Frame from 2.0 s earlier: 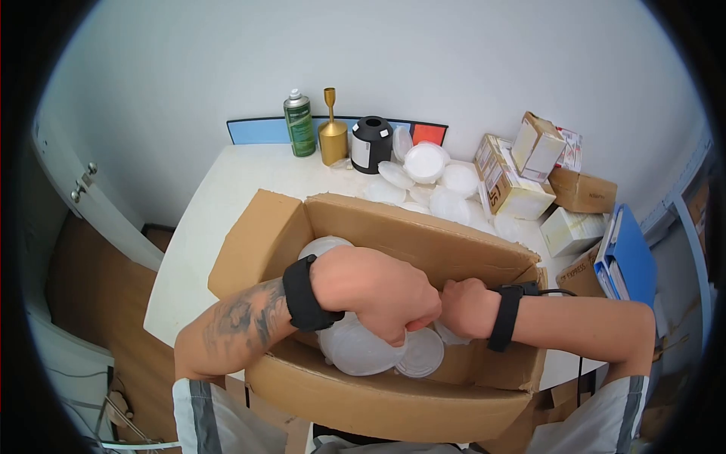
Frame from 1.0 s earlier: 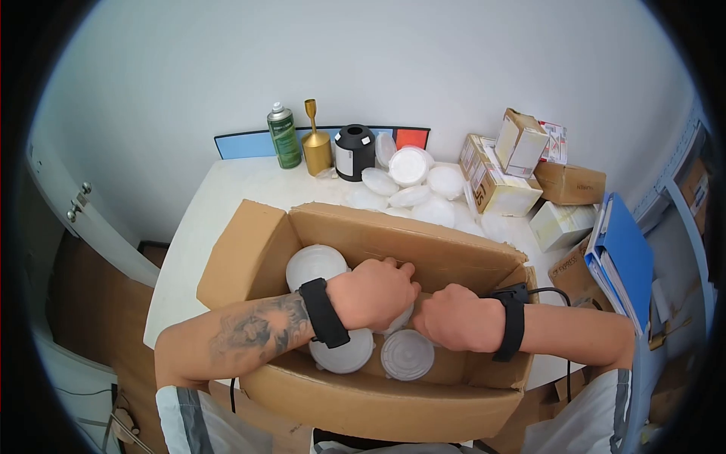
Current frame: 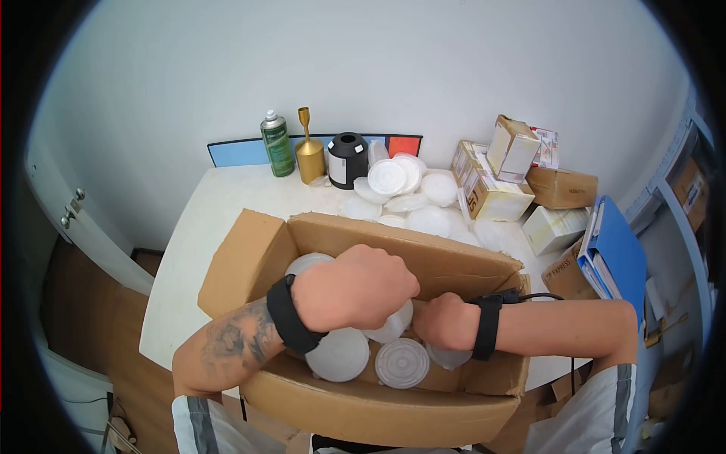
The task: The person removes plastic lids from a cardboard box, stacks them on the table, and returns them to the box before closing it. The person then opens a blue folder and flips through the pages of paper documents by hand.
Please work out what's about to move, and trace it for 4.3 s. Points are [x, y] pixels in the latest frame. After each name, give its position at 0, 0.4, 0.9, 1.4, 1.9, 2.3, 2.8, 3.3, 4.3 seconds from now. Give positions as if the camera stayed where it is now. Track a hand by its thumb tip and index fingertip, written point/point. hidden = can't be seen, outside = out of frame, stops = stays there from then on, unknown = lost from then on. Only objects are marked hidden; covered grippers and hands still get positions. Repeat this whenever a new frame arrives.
small stack of plastic lids: [388, 319] [439, 205] [431, 192] [431, 192] hidden hidden hidden hidden hidden
small stack of plastic lids: [449, 353] [451, 358] [452, 359] [438, 163] [436, 180] [436, 180] hidden hidden hidden
small stack of plastic lids: hidden [381, 310] [393, 323] [392, 327] [390, 331] [387, 314] [425, 178] stops
small stack of plastic lids: [402, 363] [402, 363] [402, 363] [402, 363] [402, 363] [390, 365] [388, 365] [390, 371] [410, 221]
left hand: [379, 316]/[384, 295] [409, 204]/[399, 166] [386, 328]/[405, 299] [386, 315]/[402, 294] [397, 306]/[400, 295] [396, 312]/[392, 291] [419, 276]/[420, 251] [391, 311]/[398, 300] [385, 306]/[388, 300]
right hand: [435, 336]/[432, 329] [439, 337]/[437, 333] [446, 357]/[439, 346] [453, 152]/[468, 137] [436, 346]/[445, 340] [412, 361]/[406, 344] [401, 373]/[392, 346] [400, 363]/[391, 351] [413, 237]/[429, 237]

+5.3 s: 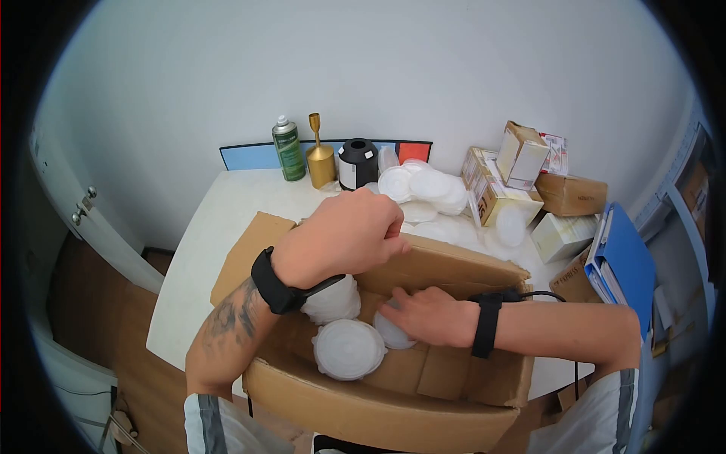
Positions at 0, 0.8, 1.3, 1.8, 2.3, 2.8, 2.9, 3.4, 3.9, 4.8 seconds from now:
small stack of plastic lids: [395, 327] [405, 337] [427, 156] [407, 191] [407, 191] [407, 191] [407, 191] [407, 191] [407, 191] hidden
thick stack of plastic lids: [332, 299] [337, 304] [327, 303] [328, 320] [347, 309] [400, 230] [386, 269] [384, 338] [384, 353] hidden
stack of plastic lids: [348, 348] [348, 348] [348, 348] [348, 348] [348, 348] [389, 361] [391, 360] [378, 357] [364, 349] [364, 349]
translucent plastic lid: hidden hidden hidden hidden hidden hidden hidden [345, 292] [362, 293] [416, 196]
left hand: [402, 245]/[379, 239] [365, 300]/[350, 275] [330, 278]/[336, 278] [343, 286]/[345, 279] [357, 286]/[337, 270] [382, 188]/[352, 200] [380, 208]/[350, 218] [358, 268]/[338, 251] [382, 273]/[358, 252] [409, 216]/[402, 191]
right hand: [414, 328]/[396, 310] [413, 333]/[409, 314] [455, 175]/[477, 166] [422, 253]/[434, 243] [402, 308]/[415, 300] [395, 367]/[403, 337] [409, 368]/[400, 335] [418, 354]/[417, 323] [385, 318]/[400, 283] [439, 376]/[418, 333]

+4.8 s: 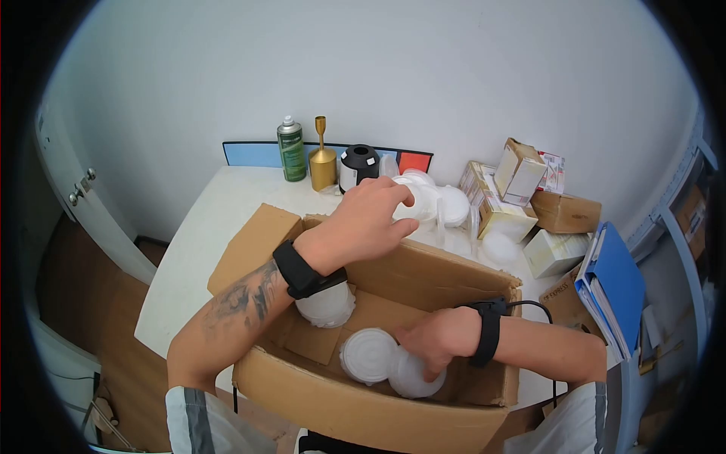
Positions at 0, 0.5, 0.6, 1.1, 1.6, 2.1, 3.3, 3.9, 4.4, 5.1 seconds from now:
small stack of plastic lids: [416, 371] [399, 370] [401, 371] [398, 344] [455, 151] [451, 181] stops
small stack of plastic lids: hidden hidden hidden hidden hidden hidden hidden [445, 147] [442, 212] [442, 212]
thick stack of plastic lids: [326, 303] [326, 303] [326, 303] [326, 303] [326, 303] [326, 303] [326, 303] [326, 303] [332, 305] [310, 330]
left hand: [410, 223]/[405, 199] [415, 237]/[409, 227] [414, 239]/[408, 231] [417, 242]/[408, 237] [407, 288]/[395, 279] [351, 357]/[366, 344] [365, 347]/[372, 344] [423, 184]/[407, 156] [350, 305]/[367, 280] [320, 313]/[331, 300]
right hand: [429, 381]/[410, 338] [407, 367]/[394, 337] [407, 369]/[402, 342] [406, 348]/[424, 312] [451, 200]/[474, 183] [393, 308]/[404, 298] [420, 305]/[423, 299] [419, 326]/[418, 325] [390, 356]/[379, 331] [385, 340]/[382, 321]

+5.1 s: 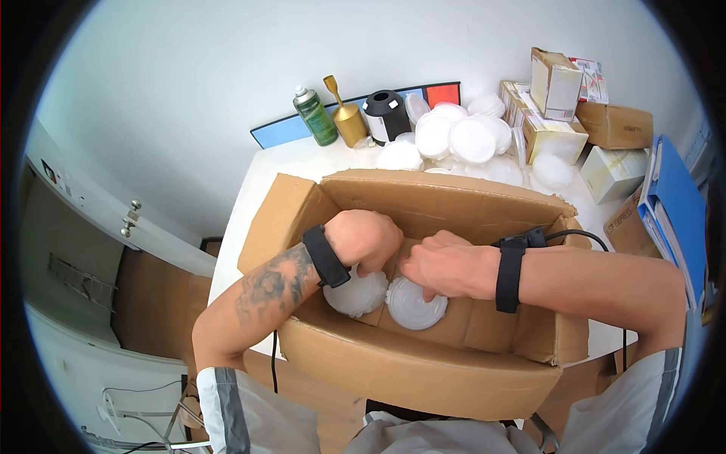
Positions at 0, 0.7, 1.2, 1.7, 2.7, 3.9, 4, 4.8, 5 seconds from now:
stack of plastic lids: [416, 302] [417, 306] [417, 301] [414, 300] [405, 286] hidden hidden hidden hidden
small stack of plastic lids: hidden [361, 197] [481, 145] [481, 145] [481, 145] hidden hidden hidden hidden
translucent plastic lid: hidden hidden hidden [410, 58] [478, 156] hidden hidden hidden hidden
thick stack of plastic lids: [355, 289] [382, 236] [384, 251] [377, 275] [367, 293] [397, 236] [416, 242] [389, 241] [397, 247]
small stack of plastic lids: hidden hidden hidden hidden hidden [405, 215] [425, 135] hidden hidden
small stack of plastic lids: hidden hidden hidden hidden hidden hidden hidden [401, 226] [416, 146]
left hand: [359, 270]/[371, 255] [367, 177]/[343, 173] [419, 217]/[406, 189] [383, 281]/[400, 250] [382, 301]/[383, 274] [360, 256]/[405, 182] [363, 263]/[410, 187] [368, 247]/[409, 189] [375, 251]/[408, 185]
right hand: [430, 291]/[425, 271] [431, 303]/[428, 287] [436, 293]/[429, 292] [402, 78]/[412, 76] [415, 297]/[408, 267] [386, 268]/[397, 184] [391, 222]/[408, 125] [399, 275]/[381, 186] [396, 226]/[392, 111]

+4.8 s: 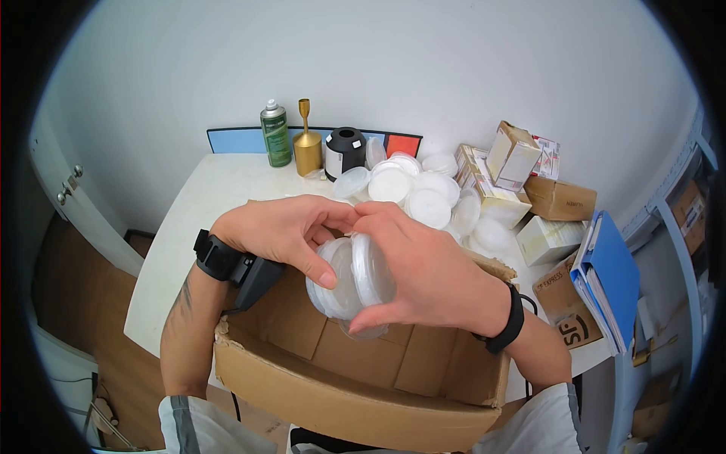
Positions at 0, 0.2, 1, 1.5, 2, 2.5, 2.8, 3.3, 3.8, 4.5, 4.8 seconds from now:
open cardboard box: [363, 335] [363, 335] [363, 335] [363, 335] [363, 335] [363, 335] [366, 338] [356, 378] [252, 289] [201, 282] [191, 276]
thick stack of plastic lids: [336, 279] [341, 286] [433, 183] [449, 204] stops
small stack of plastic lids: [370, 272] [403, 202] hidden hidden hidden hidden hidden hidden hidden hidden hidden
translucent plastic lid: [365, 329] [365, 329] [365, 329] [371, 316] [363, 345] [420, 143] hidden hidden hidden hidden hidden
stack of plastic lids: hidden hidden hidden hidden hidden hidden hidden [362, 252] [362, 252] [376, 232] [367, 250]
left hand: [340, 289]/[377, 237] [341, 292]/[373, 232] [348, 236]/[370, 194] [346, 342]/[373, 310] [352, 350]/[390, 317] [428, 173]/[423, 104] [372, 212]/[343, 213] [303, 291]/[310, 279] [163, 267]/[161, 253] [174, 238]/[169, 193] [424, 325]/[429, 304]
right hand: [359, 317]/[360, 232] [366, 271]/[389, 165] [361, 235]/[443, 132] [372, 260]/[375, 230] [376, 263]/[376, 228] [377, 264]/[375, 224] [373, 275]/[379, 234] [481, 317]/[495, 272] [392, 309]/[392, 284] [357, 270]/[360, 233] [365, 267]/[375, 225]

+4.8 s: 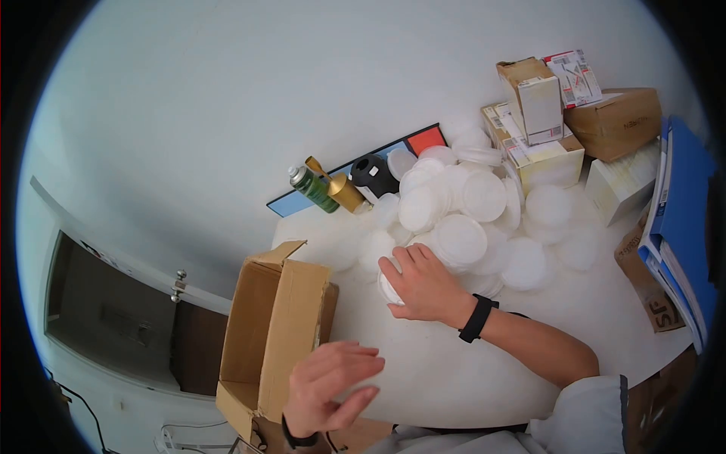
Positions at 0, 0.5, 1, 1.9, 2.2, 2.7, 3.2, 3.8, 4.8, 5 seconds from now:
stack of plastic lids: [397, 281] [483, 156] [450, 180] [452, 238] [445, 239] [413, 232] [411, 231] [448, 187] [428, 223] [425, 229]
small stack of plastic lids: [377, 250] [377, 250] [377, 250] [370, 253] [364, 230] [391, 226] hidden hidden hidden hidden
small stack of plastic lids: hidden hidden hidden [371, 289] [371, 289] [371, 289] [385, 291] [401, 293] [372, 241] [367, 247]
left hand: [376, 381]/[378, 364] [468, 276]/[451, 220] [430, 253]/[417, 221] [412, 261]/[388, 253] [388, 230]/[369, 224] [383, 204]/[375, 212] [381, 206]/[390, 205] [414, 285]/[403, 258] [413, 218]/[431, 210] [398, 214]/[419, 202]
right hand: [397, 299]/[389, 262] [465, 158]/[473, 127] [434, 182]/[445, 156] [430, 223]/[438, 210] [432, 223]/[434, 210] [403, 213]/[403, 206] [397, 217]/[403, 208] [435, 175]/[444, 158] [413, 194]/[410, 192] [414, 199]/[412, 194]

